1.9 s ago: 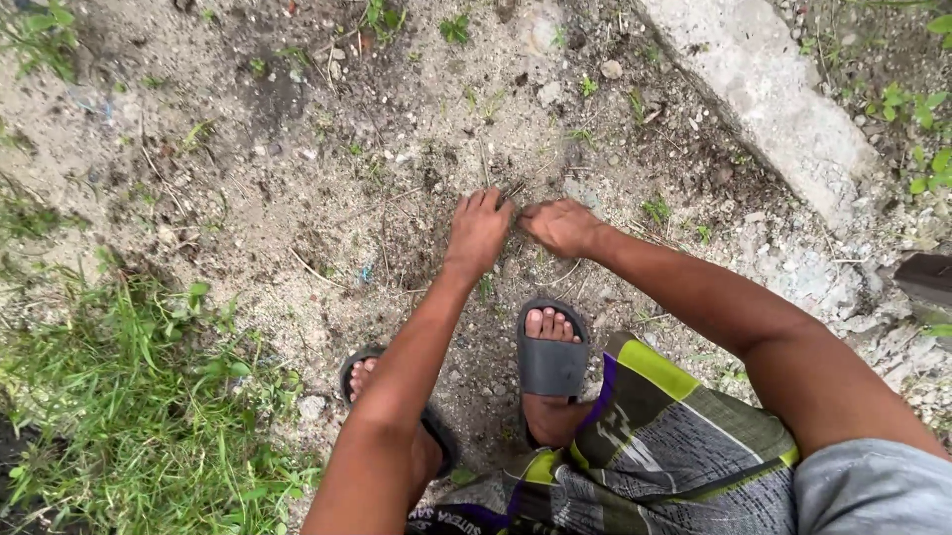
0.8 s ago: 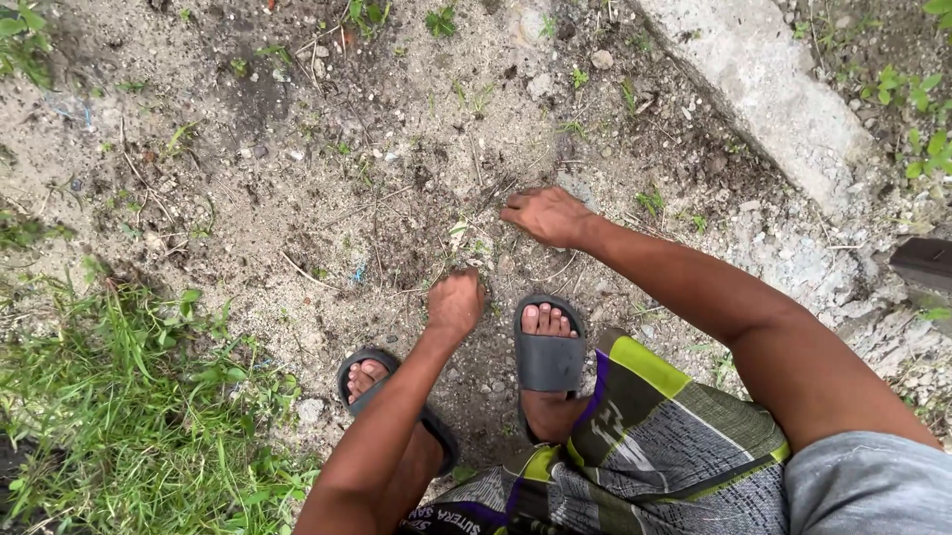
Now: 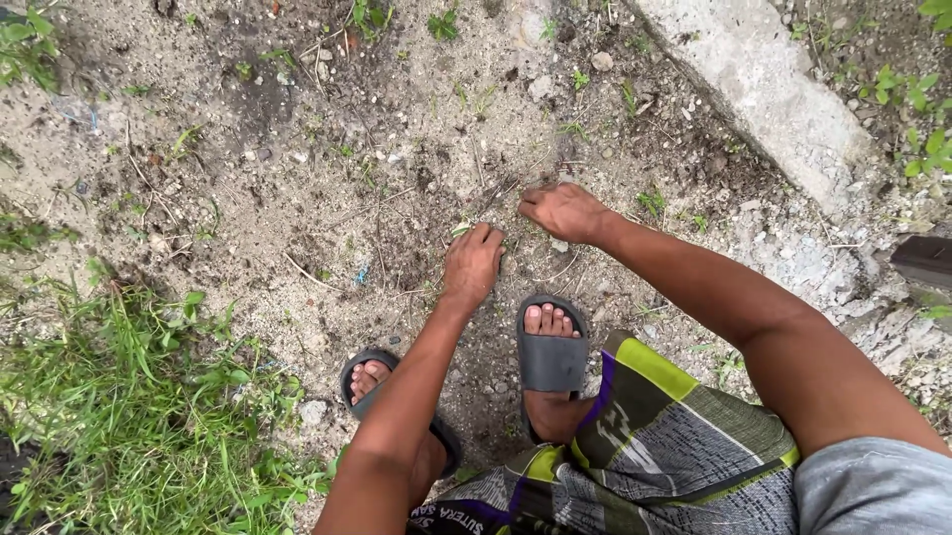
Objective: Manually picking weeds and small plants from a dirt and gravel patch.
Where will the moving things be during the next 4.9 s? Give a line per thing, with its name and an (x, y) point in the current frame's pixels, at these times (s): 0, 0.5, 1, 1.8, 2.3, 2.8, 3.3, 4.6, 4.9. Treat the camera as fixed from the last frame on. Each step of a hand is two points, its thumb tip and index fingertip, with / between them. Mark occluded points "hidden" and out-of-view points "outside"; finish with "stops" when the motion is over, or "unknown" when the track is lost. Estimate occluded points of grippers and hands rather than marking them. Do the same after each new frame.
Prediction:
left hand: (502, 247)/(499, 239) (497, 242)/(499, 244) (492, 253)/(498, 238) (436, 200)/(440, 194) (412, 283)/(393, 287) (401, 252)/(397, 269) (340, 165)/(331, 163) (372, 30)/outside (361, 24)/outside
right hand: (531, 215)/(525, 205) (530, 200)/(541, 195) (531, 212)/(542, 215) (476, 180)/(465, 164) (466, 293)/(476, 288) (473, 298)/(477, 293) (474, 277)/(454, 269) (445, 20)/(447, 26) (488, 29)/(480, 25)

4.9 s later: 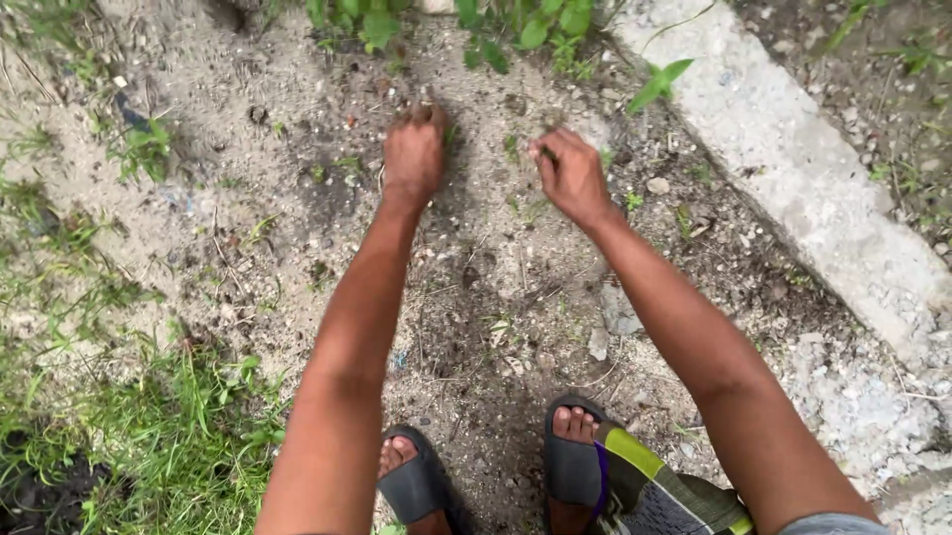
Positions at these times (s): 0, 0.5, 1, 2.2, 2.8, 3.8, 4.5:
broad-leaved weed bunch: (361, 18) (361, 18) (361, 18) (361, 18) (361, 18) (361, 18) (334, 14)
left hand: (429, 139)/(434, 114) (500, 185)/(497, 180) (566, 214)/(571, 211) (568, 101)/(569, 87) (565, 63)/(601, 16) (497, 96)/(503, 66) (406, 46)/(401, 31)
right hand: (544, 157)/(538, 153) (533, 159)/(527, 155) (691, 183)/(715, 185) (722, 106)/(716, 143) (675, 148)/(677, 170) (622, 200)/(638, 213) (638, 195)/(652, 209)

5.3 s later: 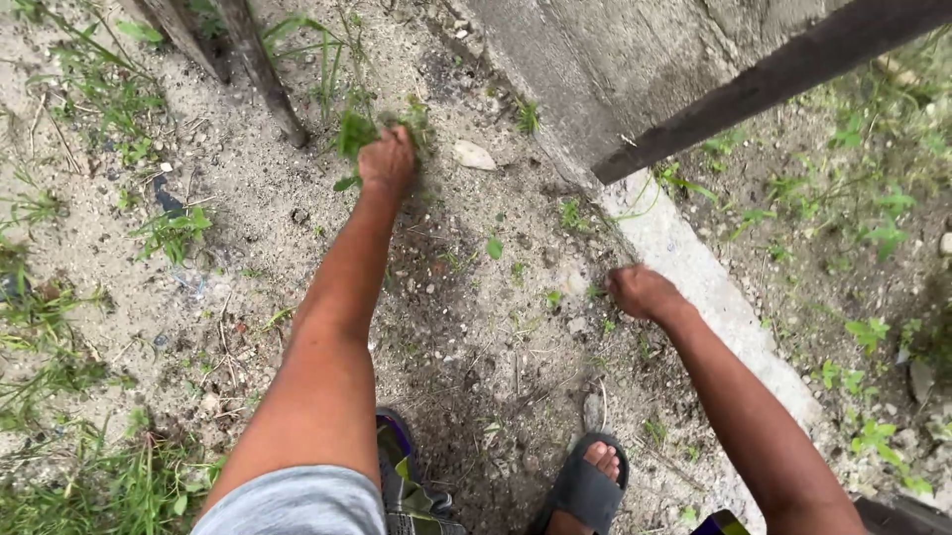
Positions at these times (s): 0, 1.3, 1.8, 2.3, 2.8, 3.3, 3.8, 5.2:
broad-leaved weed bunch: (361, 134) (395, 114) (317, 72) (330, 97) (342, 122) (356, 110) (363, 130) (355, 112)
left hand: (398, 157)/(396, 127) (413, 129)/(412, 114) (360, 77)/(358, 66) unknown
right hand: (607, 276)/(616, 292) (619, 287)/(631, 302) (628, 293)/(633, 298) (612, 292)/(624, 310) (590, 290)/(596, 301) (593, 281)/(604, 292) (585, 289)/(604, 306) (590, 292)/(604, 301)

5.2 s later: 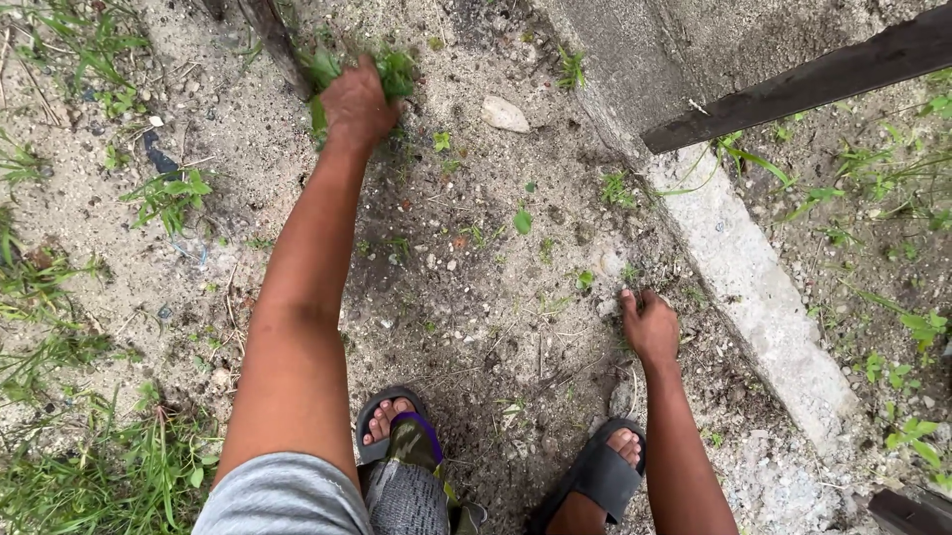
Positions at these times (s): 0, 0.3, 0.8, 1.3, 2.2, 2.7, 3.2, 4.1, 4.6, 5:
broad-leaved weed bunch: (375, 74) (381, 76) (376, 62) (444, 120) (368, 187) (100, 520) outside stops
small grass tuft: (617, 190) (617, 190) (617, 190) (617, 190) (594, 192) (619, 167) (692, 156) (709, 160) (611, 267) (585, 276)
left hand: (391, 100)/(361, 74) (373, 86)/(361, 87) (366, 83)/(353, 70) (448, 128)/(430, 130) (344, 202)/(334, 174) (79, 493)/(54, 485) (228, 212)/(223, 172) (157, 178)/(154, 184) (189, 210)/(178, 217) (162, 195)/(144, 186)
right hand: (625, 292)/(639, 300) (626, 290)/(636, 304) (629, 290)/(640, 298) (630, 290)/(638, 303) (581, 203)/(608, 173) (634, 177)/(621, 182) (679, 162)/(707, 129) (713, 174)/(719, 188) (616, 257)/(615, 264) (596, 272)/(595, 272)

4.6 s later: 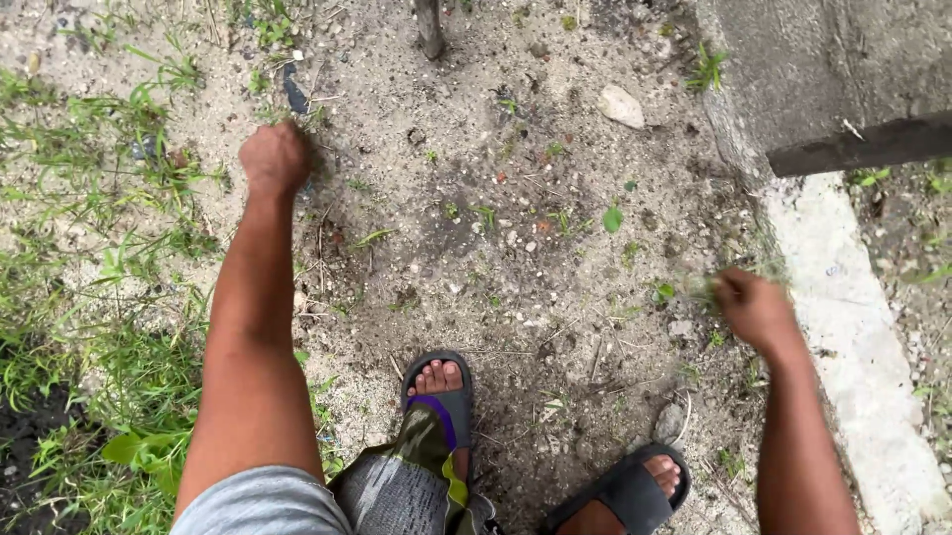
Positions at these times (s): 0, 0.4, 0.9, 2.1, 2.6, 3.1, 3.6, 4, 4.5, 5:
small grass tuft: (708, 291) (675, 293) (656, 290) (638, 289) (621, 282) (613, 279) (598, 293) (603, 226) hidden hidden
narrow-leaved weed clump: (295, 134) (288, 127) (329, 121) (367, 192) (365, 239) (376, 266) (403, 301) hidden hidden hidden
left hand: (301, 141)/(290, 147) (281, 123)/(268, 111) (322, 116)/(324, 124) (380, 194)/(351, 186) (371, 239)/(346, 245) (380, 257)/(365, 279) (399, 300)/(384, 306) (198, 291)/(166, 271) (511, 216)/(492, 202) (342, 313)/(355, 288)
right hand: (719, 283)/(716, 289) (691, 293)/(689, 293) (668, 286)/(666, 289) (651, 279)/(657, 279) (602, 299)/(622, 296) (599, 290)/(612, 294) (588, 302)/(599, 304) (593, 243)/(593, 233) (505, 268)/(506, 262) (556, 213)/(558, 203)

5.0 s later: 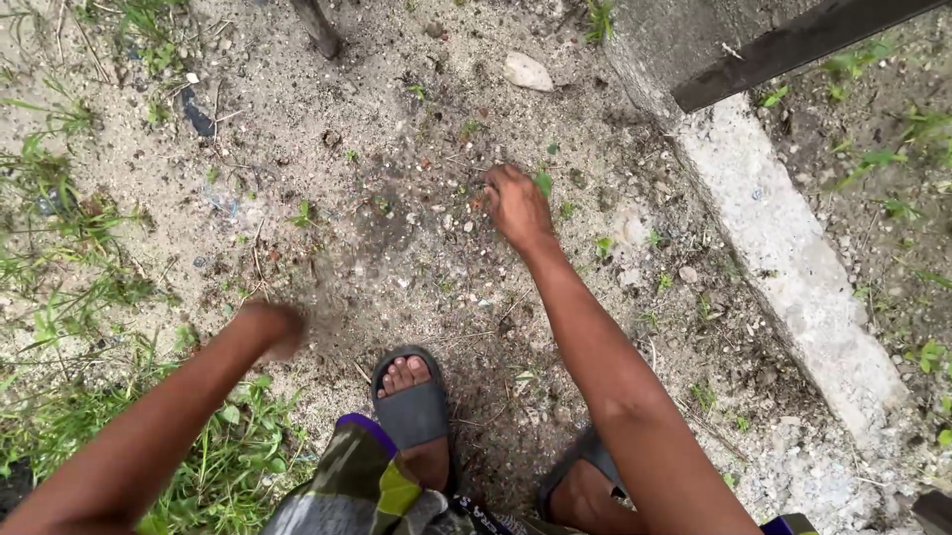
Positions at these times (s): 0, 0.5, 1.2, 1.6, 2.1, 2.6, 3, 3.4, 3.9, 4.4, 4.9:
left hand: (293, 342)/(303, 313) (472, 147)/(479, 113) (459, 110)/(443, 91) (468, 101)/(463, 110) (498, 121)/(499, 115) (427, 84)/(432, 65) (435, 82)/(445, 86) (518, 205)/(516, 200) (518, 205)/(511, 207) (533, 216)/(554, 216) (549, 267)/(579, 262)
right hand: (488, 195)/(488, 184) (528, 179)/(534, 178) (528, 189)/(532, 187) (543, 182)/(547, 188) (546, 191)/(548, 182) (557, 189)/(557, 182) (603, 195)/(603, 189) (604, 192)/(602, 179) (604, 198)/(596, 195) (595, 210)/(600, 194) (608, 246)/(607, 243)

